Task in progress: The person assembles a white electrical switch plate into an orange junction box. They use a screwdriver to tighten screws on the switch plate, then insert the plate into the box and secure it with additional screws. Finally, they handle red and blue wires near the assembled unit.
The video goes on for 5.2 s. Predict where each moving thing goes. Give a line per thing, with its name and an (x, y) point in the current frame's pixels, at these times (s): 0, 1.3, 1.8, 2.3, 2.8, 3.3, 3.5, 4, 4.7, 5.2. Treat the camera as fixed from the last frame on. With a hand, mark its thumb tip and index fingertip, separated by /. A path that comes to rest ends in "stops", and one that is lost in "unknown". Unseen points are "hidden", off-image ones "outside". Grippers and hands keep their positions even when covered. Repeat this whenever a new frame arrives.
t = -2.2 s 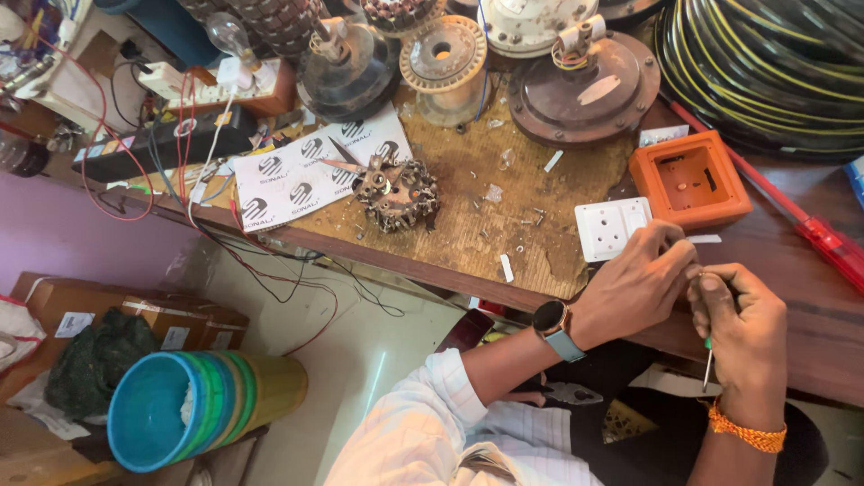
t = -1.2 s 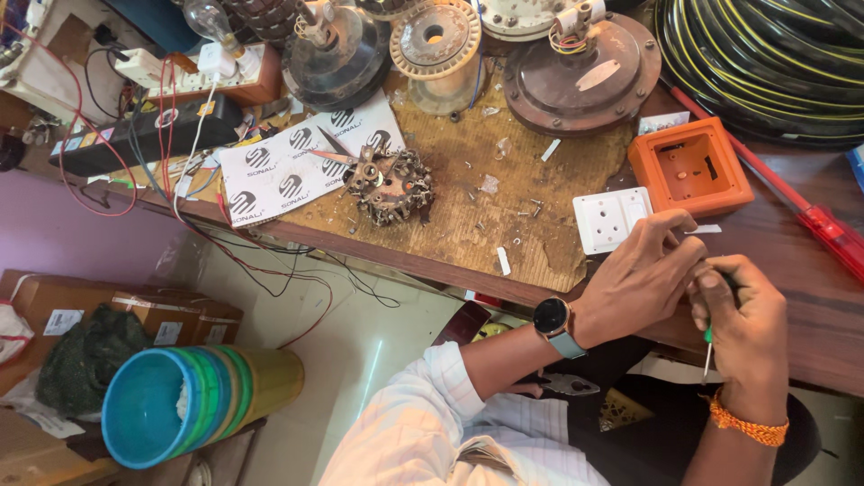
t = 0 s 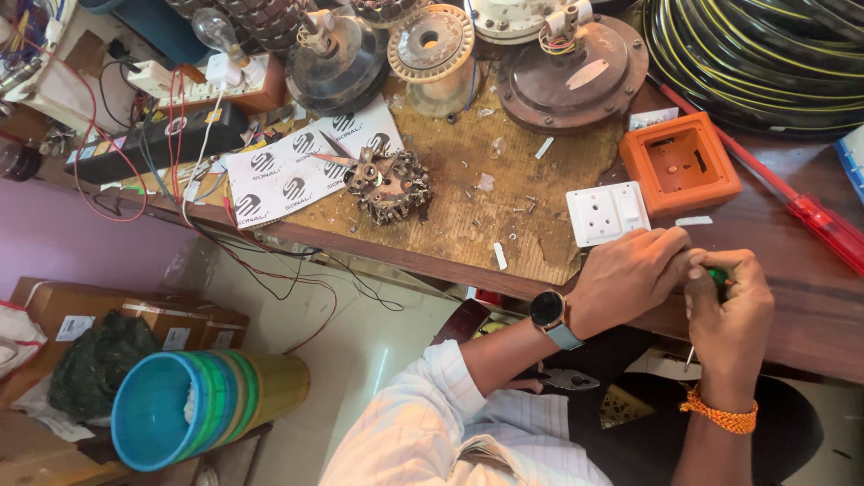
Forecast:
white switch plate: (606, 213) (623, 234) (639, 252) (646, 244) (649, 247) (639, 257) (642, 257) (642, 260) (643, 241) (643, 241)
green-handled screwdriver: (711, 290) (726, 293) (725, 290) (723, 280) (712, 274) (702, 270) (707, 267) (706, 260) (727, 288) (705, 302)
small metal screw: hidden (705, 256) (700, 252) (683, 248) (664, 239) hidden hidden hidden hidden hidden
left hand: (694, 259)/(675, 253) (641, 216)/(633, 210) (646, 208)/(638, 207) (638, 205)/(627, 210) (657, 235)/(641, 225) (647, 230)/(637, 229) (602, 189)/(610, 198) (648, 214)/(650, 235) (663, 238)/(643, 274) (662, 243)/(661, 287)
right hand: (688, 258)/(698, 270) (707, 256)/(709, 266) (706, 247)/(696, 259) (687, 251)/(694, 258) (673, 240)/(683, 250) (654, 249)/(657, 242) (665, 238)/(663, 241) (664, 238)/(674, 246) (671, 241)/(687, 245) (652, 260)/(670, 253)

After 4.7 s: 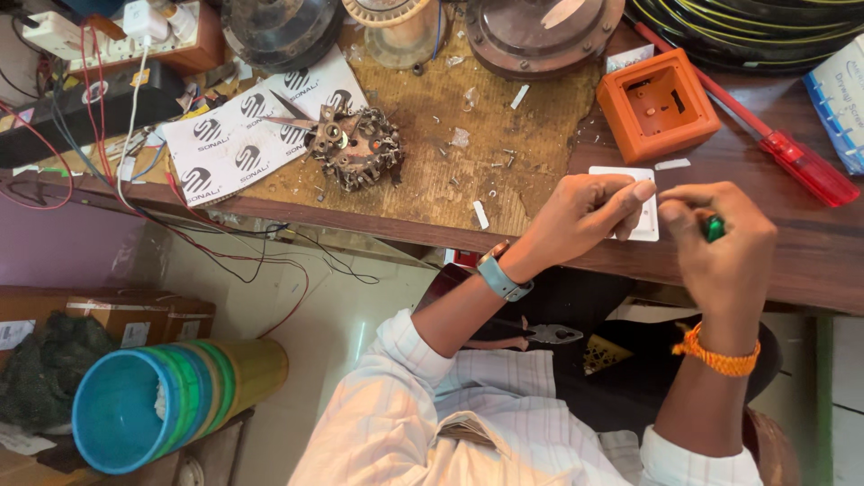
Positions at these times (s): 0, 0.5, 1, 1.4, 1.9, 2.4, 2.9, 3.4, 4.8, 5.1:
white switch plate: (626, 200) (626, 200) (626, 200) (626, 200) (637, 202) (638, 208) (586, 195) (599, 210) stops
green-handled screwdriver: (713, 231) (694, 249) (672, 236) (768, 216) (745, 213) (736, 226) (739, 224) (688, 208) (671, 213) (672, 212)
left hand: (647, 186)/(627, 226) (647, 191)/(646, 237) (641, 183)/(644, 221) (656, 163)/(644, 138) (649, 181)/(638, 136) (639, 165)/(660, 171) (603, 183)/(614, 191) (605, 188)/(621, 182) (613, 184)/(618, 187) (614, 185)/(618, 191)
right hand: (654, 189)/(669, 191) (638, 211)/(655, 201) (658, 194)/(664, 196) (750, 202)/(747, 201) (733, 193)/(730, 196) (724, 205)/(721, 211) (717, 197)/(721, 202) (650, 192)/(648, 198) (637, 188)/(638, 186) (630, 185)/(642, 188)

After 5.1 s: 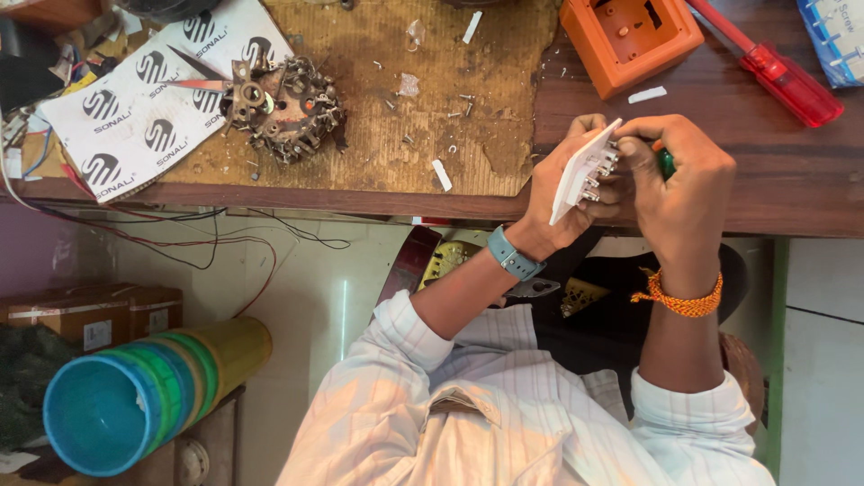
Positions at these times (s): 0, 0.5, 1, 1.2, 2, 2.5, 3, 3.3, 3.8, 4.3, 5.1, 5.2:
white switch plate: (585, 170) (581, 164) (582, 166) (582, 165) (585, 168) (587, 161) (645, 168) (598, 167) (590, 176) (596, 174) (604, 170) (604, 169)
green-handled screwdriver: (666, 165) (663, 177) (666, 179) (667, 179) (672, 182) (706, 182) (742, 183) (749, 160) (733, 157) (743, 159) (726, 167) (707, 158)
left hand: (595, 131)/(599, 138) (584, 126)/(607, 126) (584, 124)/(605, 132) (588, 123)/(607, 132) (591, 122)/(611, 134) (594, 122)/(609, 127) (634, 148)/(637, 119) (601, 165)/(599, 119) (599, 167)/(594, 131) (604, 159)/(593, 121) (608, 153)/(596, 122) (609, 151)/(594, 121)
right hand: (617, 135)/(630, 137) (626, 141)/(629, 135) (657, 151)/(632, 139) (654, 150)/(630, 143) (652, 139)/(635, 142) (661, 141)/(639, 147) (741, 145)/(737, 149) (693, 153)/(800, 110) (725, 157)/(780, 131) (722, 165)/(819, 133) (702, 170)/(714, 166) (681, 180)/(747, 148)

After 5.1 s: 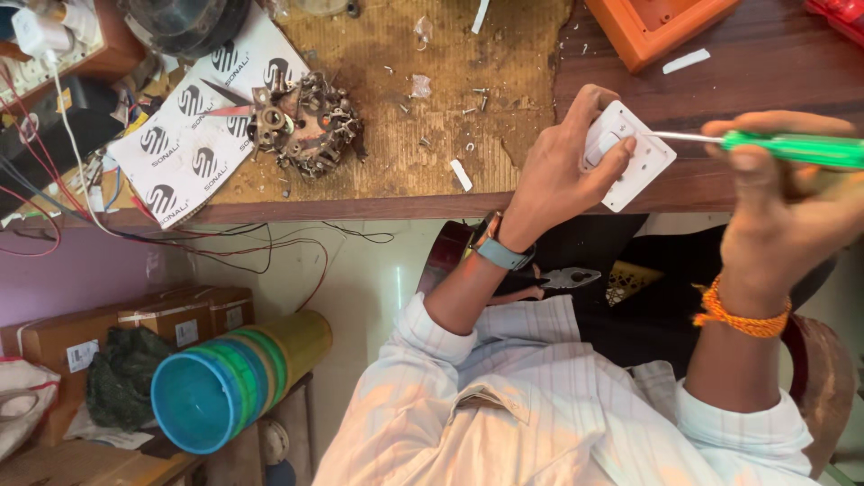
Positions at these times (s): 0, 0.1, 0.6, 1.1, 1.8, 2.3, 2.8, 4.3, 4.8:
white switch plate: (629, 157) (628, 156) (621, 154) (620, 155) (614, 151) (613, 148) (619, 145) (671, 58) (674, 74)
green-handled screwdriver: (767, 144) (740, 139) (678, 147) (680, 144) (685, 137) (672, 140) (698, 130) (698, 130) (711, 138)
left hand: (631, 139)/(616, 106) (631, 138)/(613, 106) (626, 138)/(610, 102) (622, 138)/(606, 100) (615, 135)/(597, 101) (617, 133)/(599, 98) (625, 132)/(601, 95) (588, 162)/(634, 85) (608, 164)/(641, 117)
right hand: (736, 152)/(756, 143) (708, 167)/(789, 123) (659, 146)/(701, 133) (658, 143)/(708, 97) (649, 147)/(717, 98) (651, 146)/(698, 98) (670, 137)/(740, 101) (628, 128)/(696, 89) (630, 132)/(672, 90)

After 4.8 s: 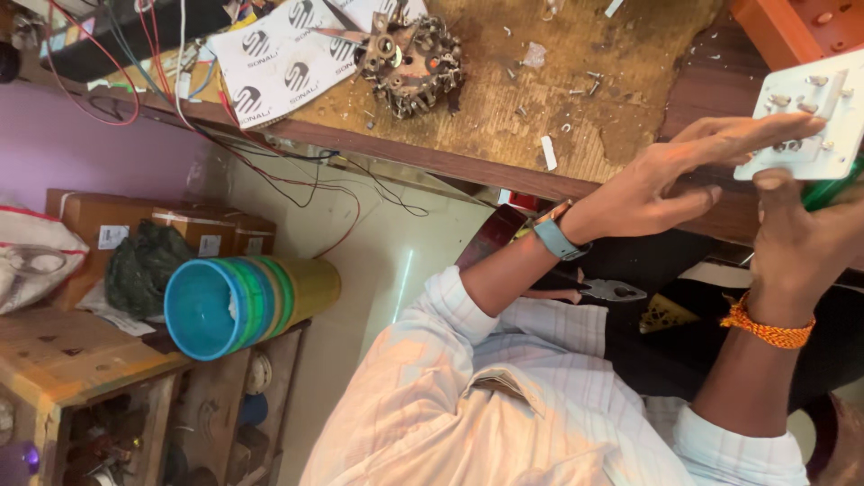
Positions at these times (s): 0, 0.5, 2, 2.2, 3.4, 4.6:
white switch plate: (807, 119) (781, 125) (779, 141) (756, 160) (752, 179) (748, 133)
green-handled screwdriver: (826, 192) (814, 181) (825, 182) (798, 202) hidden (778, 183)
pink-handled pliers: (589, 289) (589, 289) (589, 283) (576, 284) (541, 178) (666, 145)
left hand: (702, 194)/(763, 151) (718, 206)/(767, 118) (555, 308)/(571, 251) (566, 307)/(561, 267) (542, 227)/(576, 166) (598, 149)/(651, 92)
right hand: (744, 165)/(795, 137) (758, 160)/(813, 141) (750, 176)/(810, 157) (749, 185)/(805, 167) (737, 186)/(791, 168) (718, 180)/(771, 165)

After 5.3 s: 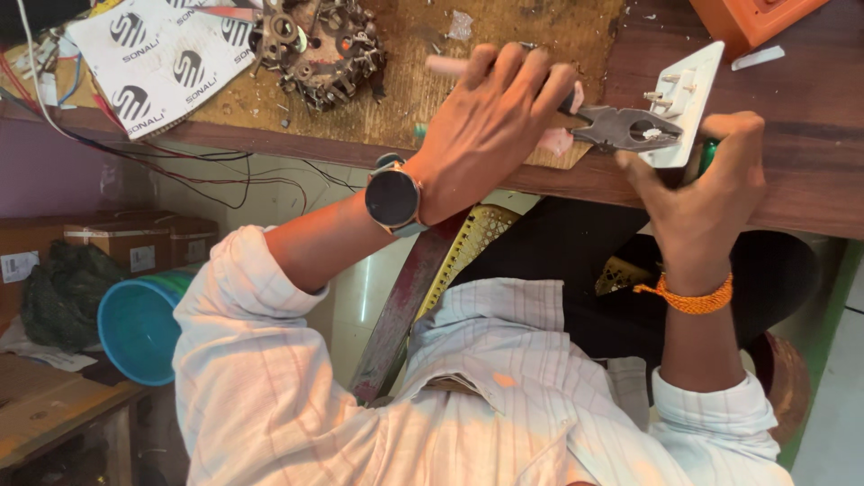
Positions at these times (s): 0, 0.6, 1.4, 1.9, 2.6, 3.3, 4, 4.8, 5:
white switch plate: (682, 105) (701, 101) (693, 99) (692, 100) (689, 96) (682, 101) (845, 128) (696, 165) (692, 162)
green-handled screwdriver: (707, 157) outside (799, 152) (791, 143) (775, 142) (708, 148) (787, 183) (721, 181) (721, 182)
pink-handled pliers: (583, 124) (593, 128) (584, 121) (584, 122) (581, 120) (574, 123) (554, 96) (599, 116) (591, 116)
left hand: (540, 121)/(553, 83) (573, 142)/(568, 104) (569, 135)/(562, 98) (563, 132)/(561, 98) (558, 133)/(554, 95) (560, 141)/(550, 102) (520, 129)/(541, 56) (521, 119)/(562, 75) (539, 115)/(554, 81)
right hand: (652, 174)/(718, 157) outside (802, 169)/(822, 144) (798, 140)/(812, 121) (784, 164)/(786, 133) (728, 152)/(683, 111) (825, 152)/(798, 152) (700, 177)/(660, 176) (727, 177)/(676, 173)

